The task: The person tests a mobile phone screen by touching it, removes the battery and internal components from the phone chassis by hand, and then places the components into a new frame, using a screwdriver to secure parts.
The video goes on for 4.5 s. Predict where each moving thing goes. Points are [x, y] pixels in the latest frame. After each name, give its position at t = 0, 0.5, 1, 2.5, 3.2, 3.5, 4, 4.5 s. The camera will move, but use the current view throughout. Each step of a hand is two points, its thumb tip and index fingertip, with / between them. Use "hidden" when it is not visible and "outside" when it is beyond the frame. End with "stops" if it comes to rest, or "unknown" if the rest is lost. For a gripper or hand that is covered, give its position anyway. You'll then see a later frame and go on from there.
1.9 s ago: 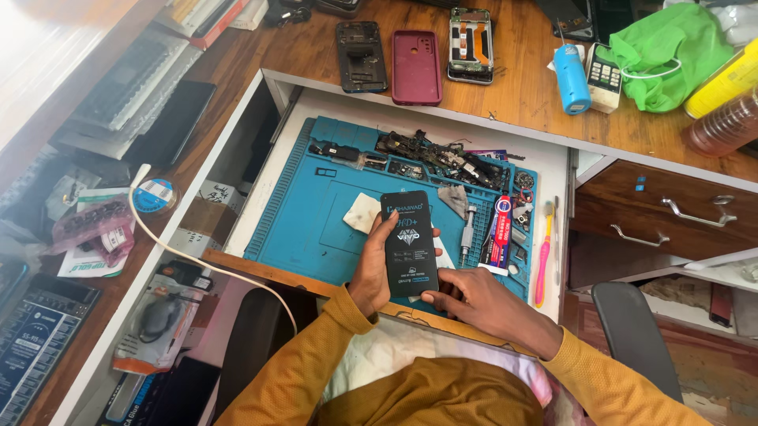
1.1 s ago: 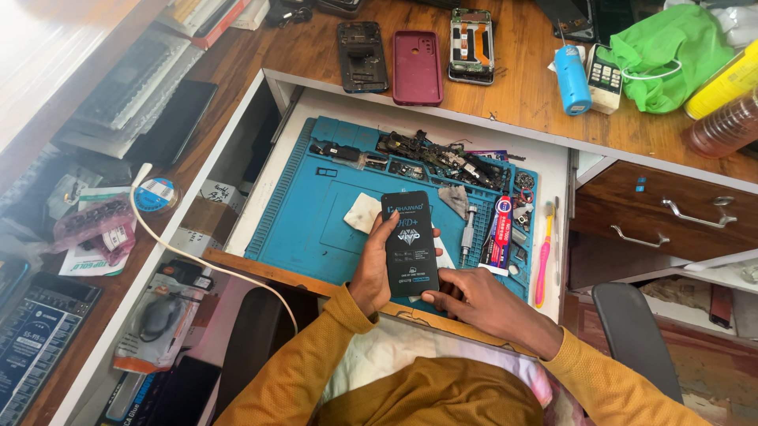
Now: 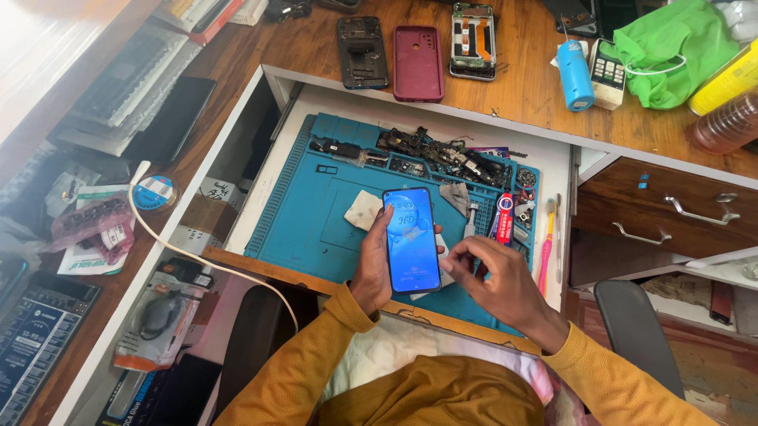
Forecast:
left hand: [386, 206]/[418, 205] [380, 203]/[426, 212] [377, 203]/[424, 206] [373, 202]/[419, 197] stops
right hand: [442, 265]/[450, 260] [438, 274]/[433, 242] [430, 300]/[417, 274] [422, 320]/[406, 291] [430, 303]/[416, 280] [443, 263]/[430, 244] [430, 277]/[430, 222] [416, 307]/[408, 282]

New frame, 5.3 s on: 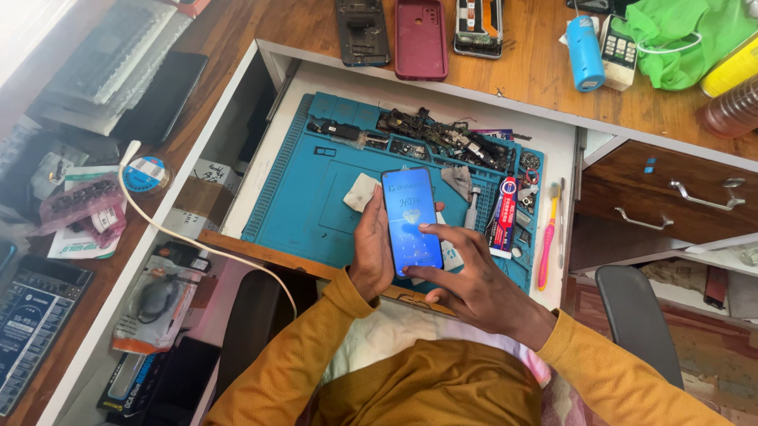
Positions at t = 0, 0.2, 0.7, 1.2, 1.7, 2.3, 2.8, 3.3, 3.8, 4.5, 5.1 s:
left hand: [372, 185]/[420, 180] [375, 184]/[421, 179] [373, 185]/[420, 181] [372, 186]/[418, 179] [368, 188]/[417, 176] [368, 186]/[415, 173] [367, 186]/[413, 173] [368, 187]/[416, 172] [368, 189]/[416, 172] [365, 189]/[412, 170] [360, 189]/[408, 170]
right hand: [422, 303]/[410, 277] [425, 298]/[411, 272] [423, 303]/[410, 274] [424, 284]/[415, 240] [418, 294]/[411, 237] [442, 259]/[437, 224] [431, 277]/[424, 231] [416, 287]/[417, 228] [411, 291]/[411, 232] [412, 291]/[412, 235] [410, 298]/[412, 237]

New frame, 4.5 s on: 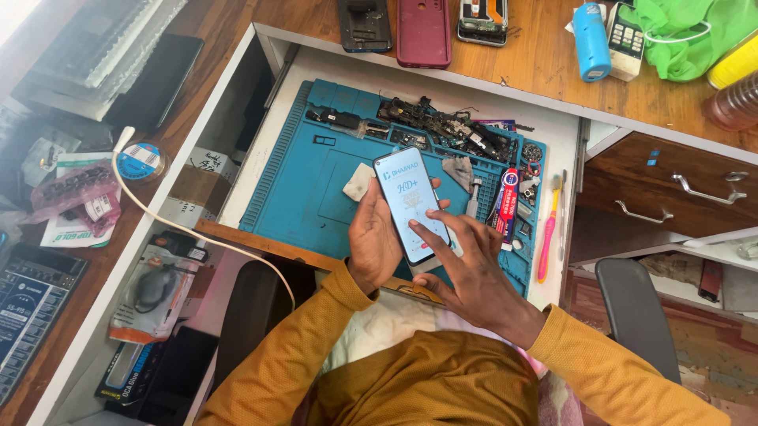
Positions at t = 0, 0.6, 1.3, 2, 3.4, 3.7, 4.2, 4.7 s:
right hand: [413, 284]/[414, 228] [411, 291]/[414, 230] [412, 284]/[419, 229] [404, 298]/[410, 237] [410, 287]/[420, 221] [406, 291]/[413, 224] stops

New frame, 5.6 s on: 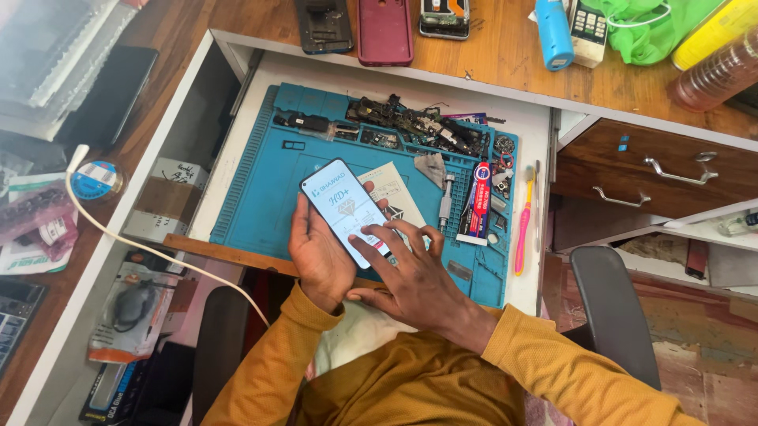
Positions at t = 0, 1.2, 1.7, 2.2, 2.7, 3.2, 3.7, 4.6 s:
right hand: [349, 299]/[354, 240] [350, 307]/[356, 251] [346, 299]/[350, 240] [353, 288]/[361, 232] [351, 316]/[349, 259] [342, 307]/[343, 247] [343, 301]/[347, 239] [343, 306]/[342, 251]

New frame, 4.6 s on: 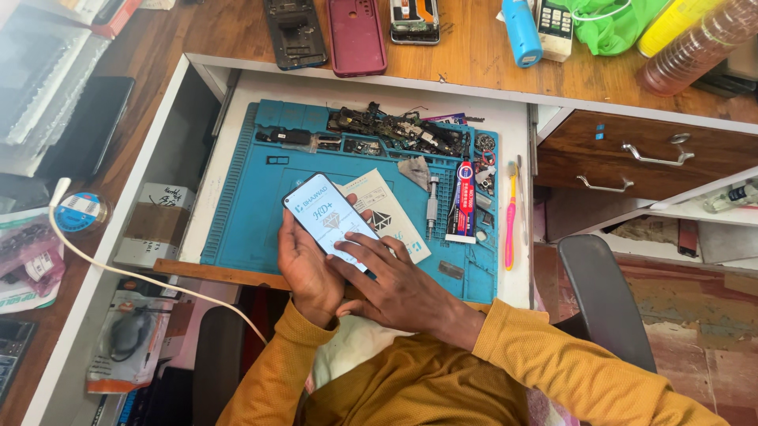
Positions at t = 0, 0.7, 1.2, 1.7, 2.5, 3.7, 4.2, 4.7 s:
right hand: [338, 315]/[332, 261] [338, 308]/[336, 250] [335, 308]/[335, 246] [336, 315]/[341, 253] [337, 320]/[337, 255] [337, 318]/[338, 264] [337, 317]/[334, 254] [340, 315]/[343, 264]

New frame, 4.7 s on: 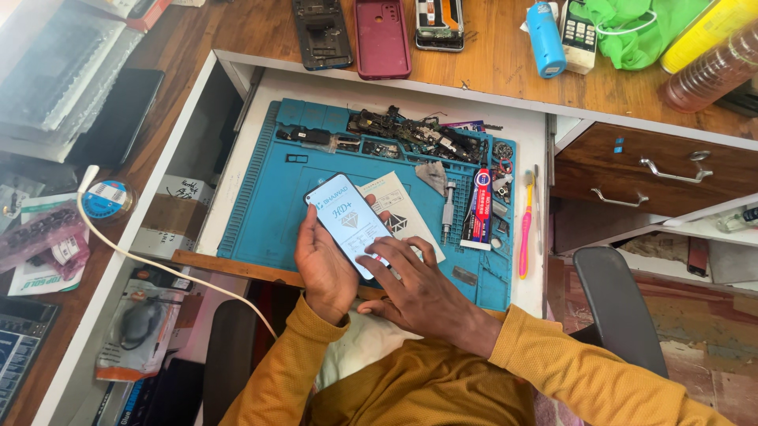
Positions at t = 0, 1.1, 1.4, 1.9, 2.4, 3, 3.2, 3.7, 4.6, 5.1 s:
smartphone with printed screen protector: [352, 226] [356, 224] [356, 225] [355, 224] [355, 225] [358, 223] [353, 221] [393, 244] [387, 235] [373, 227]
left hand: [306, 208]/[343, 184] [309, 205]/[347, 180] [309, 205]/[348, 181] [308, 206]/[346, 182] [311, 207]/[347, 182] [310, 201]/[352, 177] [306, 201]/[348, 176] [358, 211]/[404, 203] [342, 204]/[385, 191] [323, 202]/[361, 183]
right hand: [358, 311]/[363, 261] [362, 307]/[367, 260] [362, 305]/[367, 261] [362, 308]/[366, 260] [362, 305]/[362, 259] [391, 272]/[386, 237] [409, 267]/[399, 233] [415, 239]/[405, 186] [419, 252]/[406, 228] [402, 274]/[394, 212]

